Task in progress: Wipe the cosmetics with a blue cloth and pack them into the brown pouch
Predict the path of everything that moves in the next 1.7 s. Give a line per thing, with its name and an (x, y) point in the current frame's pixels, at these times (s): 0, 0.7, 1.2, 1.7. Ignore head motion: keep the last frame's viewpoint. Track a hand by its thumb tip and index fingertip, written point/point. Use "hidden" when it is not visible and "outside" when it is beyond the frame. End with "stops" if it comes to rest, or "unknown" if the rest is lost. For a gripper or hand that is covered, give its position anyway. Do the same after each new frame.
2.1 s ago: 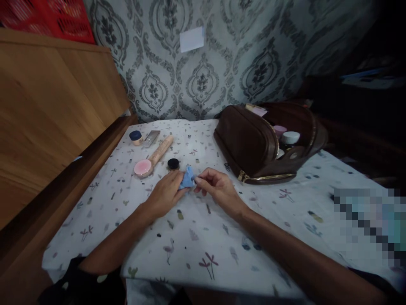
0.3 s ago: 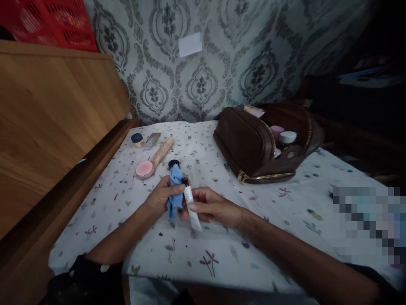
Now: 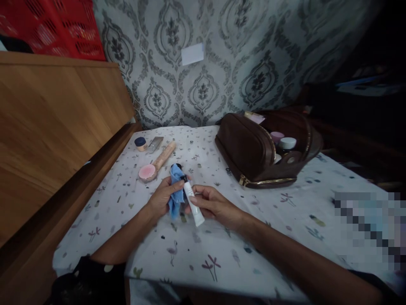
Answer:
blue cloth: (176, 190) (185, 194) (198, 194) (226, 166)
white tube with black cap: (193, 202) (201, 178) (238, 189) (297, 173)
left hand: (186, 181)/(187, 180) (202, 195)/(197, 193) (214, 200)/(201, 200) (245, 164)/(228, 169)
right hand: (188, 196)/(188, 199) (197, 183)/(198, 184) (250, 169)/(235, 169) (331, 182)/(324, 183)

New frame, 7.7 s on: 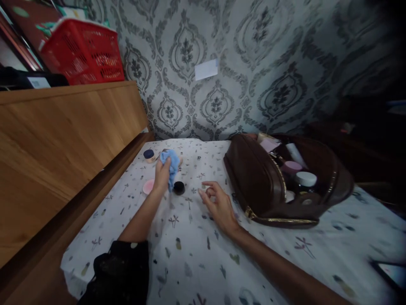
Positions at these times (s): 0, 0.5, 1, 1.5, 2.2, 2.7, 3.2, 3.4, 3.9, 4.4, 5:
blue cloth: (170, 164) (185, 186) (193, 196) (188, 191) (150, 161) (151, 158) (166, 168) (175, 174) (199, 199) (194, 198) (205, 202)
small black jar: (179, 188) (188, 193) (198, 199) (193, 202) (197, 199) (197, 200) (193, 203) (192, 204) hidden hidden hidden
beige jar with navy lid: (149, 156) (149, 156) (149, 156) (149, 156) (149, 155) (150, 154) (167, 161) (177, 165) (202, 190) (200, 199) (194, 190)
left hand: (171, 158)/(172, 156) (187, 190)/(186, 186) (197, 191)/(192, 192) (188, 185)/(186, 190) (147, 162)/(146, 157) (155, 156)/(153, 153) unknown
right hand: (199, 190)/(201, 186) (197, 197)/(198, 189) (192, 207)/(192, 194) (194, 210)/(191, 191) (195, 205)/(194, 188) (193, 206)/(193, 191) (190, 213)/(190, 191) (193, 206)/(197, 184) (200, 205)/(202, 183) (190, 212)/(197, 183) (197, 206)/(201, 189)

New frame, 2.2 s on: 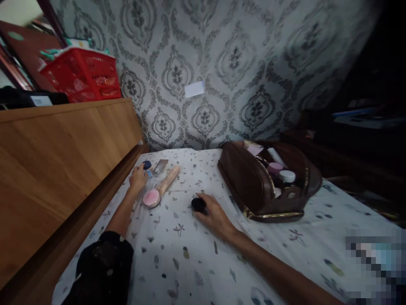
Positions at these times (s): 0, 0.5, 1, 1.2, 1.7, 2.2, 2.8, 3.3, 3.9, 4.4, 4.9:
blue cloth: (148, 172) (149, 169) (165, 177) (175, 182) (200, 205) (196, 204) (207, 205) (200, 221) (187, 216) (191, 230) (194, 227)
small black jar: (198, 205) (198, 206) (194, 209) (193, 213) stops
beige jar with navy lid: (147, 166) (147, 165) (165, 170) (176, 174) (201, 196) (201, 205) (195, 196) (198, 204) (203, 215) stops
left hand: (145, 173)/(144, 168) (152, 166)/(150, 163) unknown
right hand: (197, 211)/(194, 195) (195, 213)/(193, 197) (193, 219)/(190, 198) (195, 212)/(197, 191) (202, 210)/(201, 188) (193, 218)/(197, 189) (199, 211)/(201, 195) (198, 229)/(196, 211) (198, 224)/(199, 207) (201, 228)/(200, 209) (205, 225)/(202, 207)

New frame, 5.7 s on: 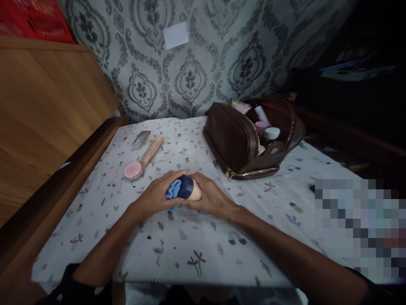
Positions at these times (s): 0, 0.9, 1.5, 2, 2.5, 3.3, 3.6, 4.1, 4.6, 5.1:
blue cloth: (173, 190) (174, 190) (195, 147) (225, 112) (222, 113) (218, 114) (217, 116) stops
beige jar with navy lid: (190, 189) (190, 187) (225, 161) outside (355, 83) (242, 94) (234, 104) (234, 110) hidden hidden
left hand: (187, 200)/(189, 173) (184, 177)/(188, 173) (211, 122)/(210, 130) (242, 99)/(254, 103) unknown
right hand: (184, 201)/(184, 184) (184, 193)/(177, 176) (224, 169)/(211, 150) outside/(380, 103) (330, 89)/(332, 79) (236, 107)/(240, 92) (233, 115)/(231, 103) (237, 113)/(232, 107) (239, 116)/(234, 114) (242, 109)/(235, 110)

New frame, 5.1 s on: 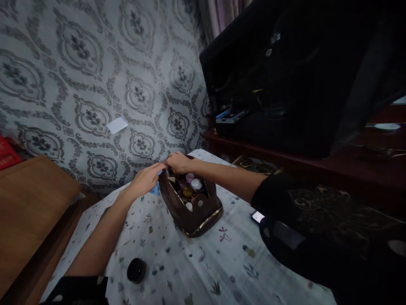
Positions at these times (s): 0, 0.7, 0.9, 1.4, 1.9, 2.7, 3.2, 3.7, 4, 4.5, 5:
blue cloth: (155, 186) (135, 201) (115, 239) outside (129, 302) (115, 288) (91, 281) (97, 274) (120, 278) (124, 301) (100, 300)
small black jar: (136, 270) (136, 270) (136, 270) (141, 267) (142, 274) (133, 283) (135, 277) (145, 255) (141, 257) (133, 261) (133, 261)
clear jar with pink lid: (83, 284) (83, 284) (83, 284) (83, 284) (83, 284) (83, 284) (90, 270) (97, 268) (119, 270) (128, 287) (125, 294)
left hand: (156, 176)/(168, 169) (136, 189)/(144, 177) (117, 220)/(123, 214) (138, 267)/(140, 259) (133, 262)/(136, 268) (109, 261)/(114, 260) (95, 271)/(90, 262) (108, 275)/(104, 254) (130, 280)/(126, 257) (122, 270)/(128, 275) (97, 275)/(104, 267)
right hand: (173, 169)/(170, 170) (179, 174)/(177, 177) (170, 204)/(170, 209) (143, 278)/(135, 264) (142, 283)/(135, 268) (136, 295)/(131, 273) (140, 283)/(134, 267) (150, 258)/(146, 242) (132, 296)/(122, 265) outside/(127, 268) outside/(125, 261)

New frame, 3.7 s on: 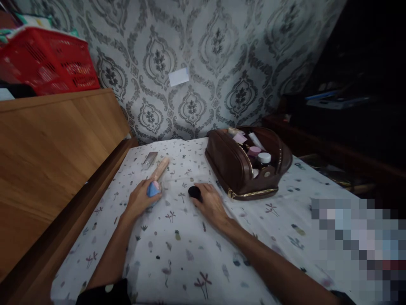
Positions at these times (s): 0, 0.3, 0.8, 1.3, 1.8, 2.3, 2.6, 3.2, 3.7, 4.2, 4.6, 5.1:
blue cloth: (152, 190) (174, 198) (176, 212) (164, 203) (176, 202) (182, 199) (172, 208) (177, 212) (172, 212) (172, 207) (168, 200) (175, 202)
clear jar with pink lid: (155, 186) (178, 192) (183, 206) (179, 208) (182, 209) (185, 209) (182, 206) (185, 199) (182, 213) (184, 196) (182, 197) (187, 201)
left hand: (160, 193)/(156, 180) (183, 202)/(178, 188) (177, 194)/(178, 199) (164, 188)/(166, 186) (175, 195)/(178, 199) (182, 200)/(182, 194) (174, 191)/(174, 199) (177, 192)/(175, 204) (175, 193)/(176, 199) (171, 188)/(183, 193) (176, 194)/(176, 192) (180, 197)/(182, 195)
right hand: (194, 197)/(191, 186) (181, 212)/(177, 191) (180, 221)/(178, 196) (180, 221)/(178, 190) (181, 218)/(184, 181) (181, 216)/(184, 181) (180, 216)/(181, 184) (182, 210)/(187, 189) (178, 225)/(177, 190) (180, 208)/(188, 182) (179, 211)/(181, 190) (180, 214)/(179, 196)

